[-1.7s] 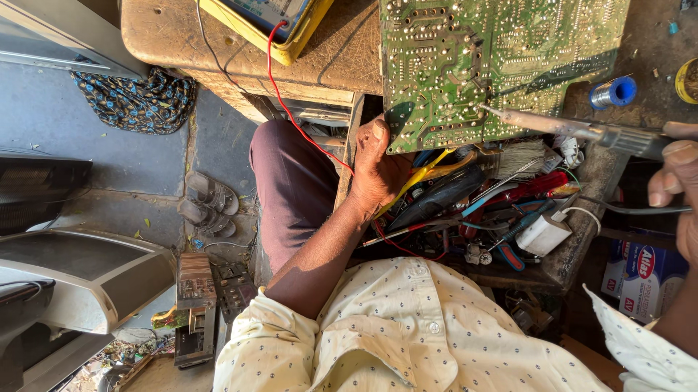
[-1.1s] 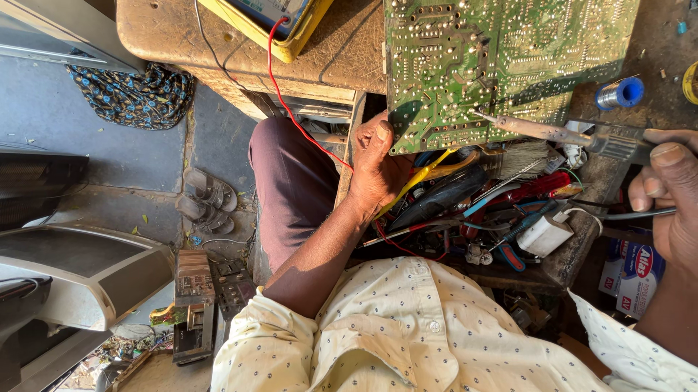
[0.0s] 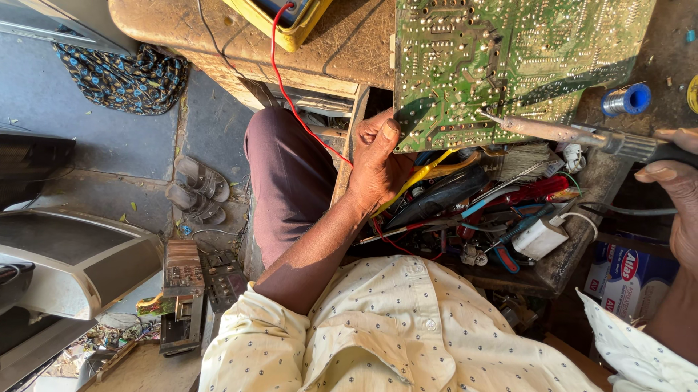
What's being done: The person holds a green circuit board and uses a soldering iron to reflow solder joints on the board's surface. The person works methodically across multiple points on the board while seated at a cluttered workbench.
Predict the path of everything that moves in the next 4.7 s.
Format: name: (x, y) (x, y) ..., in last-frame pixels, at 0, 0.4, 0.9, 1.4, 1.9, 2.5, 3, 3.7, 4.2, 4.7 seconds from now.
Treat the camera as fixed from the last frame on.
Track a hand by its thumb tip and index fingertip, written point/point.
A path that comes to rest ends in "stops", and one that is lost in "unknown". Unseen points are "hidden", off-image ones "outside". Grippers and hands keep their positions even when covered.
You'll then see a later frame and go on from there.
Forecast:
green circuit board: (513, 63) (513, 66) (513, 67) (514, 63) (523, 56) (526, 51) stops
soldering iron: (609, 142) (608, 144) (612, 138) (612, 129) (621, 122) (625, 118) (620, 115) (616, 111) (629, 103) (633, 110)
left hand: (391, 125)/(422, 111) (389, 125)/(420, 115) (386, 125)/(425, 120) (386, 123)/(422, 121) (391, 117)/(427, 127) (393, 115)/(430, 125) (396, 111)/(431, 108) (429, 107)/(431, 95) (454, 109)/(447, 82) (453, 108)/(452, 83)
right hand: (664, 162)/(669, 147) (648, 166)/(659, 146) (647, 152)/(659, 133) (654, 140)/(666, 122) (663, 139)/(674, 114) (668, 133)/(681, 107) (661, 125)/(672, 106) (656, 121)/(673, 105) (676, 116)/(686, 90) (682, 123)/(691, 98)

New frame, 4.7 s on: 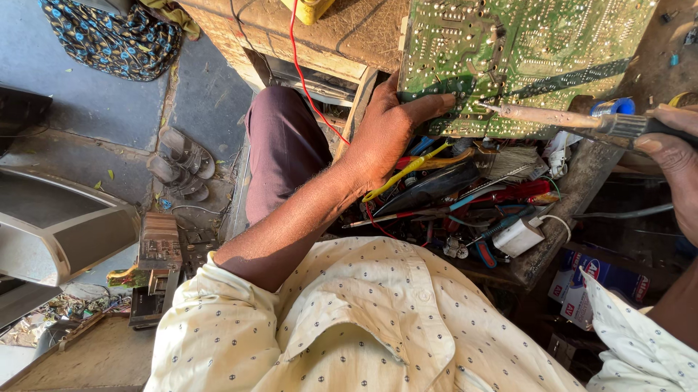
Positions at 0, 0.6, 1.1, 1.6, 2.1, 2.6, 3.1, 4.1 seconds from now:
green circuit board: (517, 53) (517, 53) (518, 53) (521, 51) (521, 53) (521, 51) (510, 55) (501, 57)
soldering iron: (606, 123) (600, 134) (595, 131) (593, 130) (600, 128) (605, 122) (588, 127) (568, 132)
left hand: (446, 103)/(447, 80) (449, 103)/(447, 85) (452, 106)/(443, 91) (454, 111)/(445, 82) (455, 126)/(446, 84) (453, 125)/(442, 85) (444, 125)/(439, 90) (435, 123)/(431, 98)
right hand: (646, 138)/(656, 117) (642, 152)/(651, 140) (632, 144)/(646, 131) (635, 148)/(645, 136) (640, 144)/(649, 133) (641, 131)/(652, 115) (626, 139)/(638, 125) (606, 147)/(622, 137)

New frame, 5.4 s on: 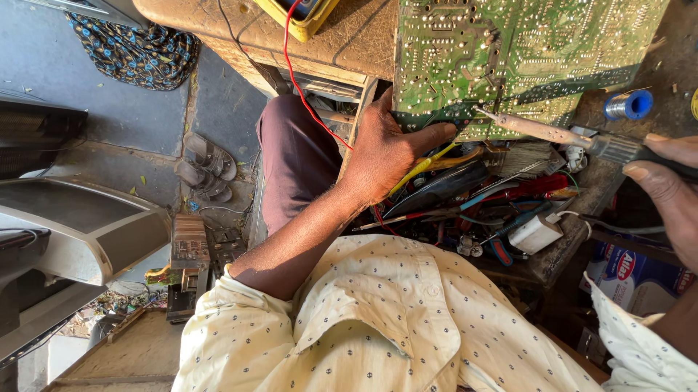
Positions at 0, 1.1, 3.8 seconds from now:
green circuit board: (517, 58) (518, 55) (457, 119)
soldering iron: (595, 144) (603, 129) hidden
left hand: (450, 130)/(440, 97) (453, 132)/(440, 99) (367, 154)/(381, 140)
right hand: (640, 170)/(655, 160) (653, 148)/(662, 123) (619, 202)/(620, 200)

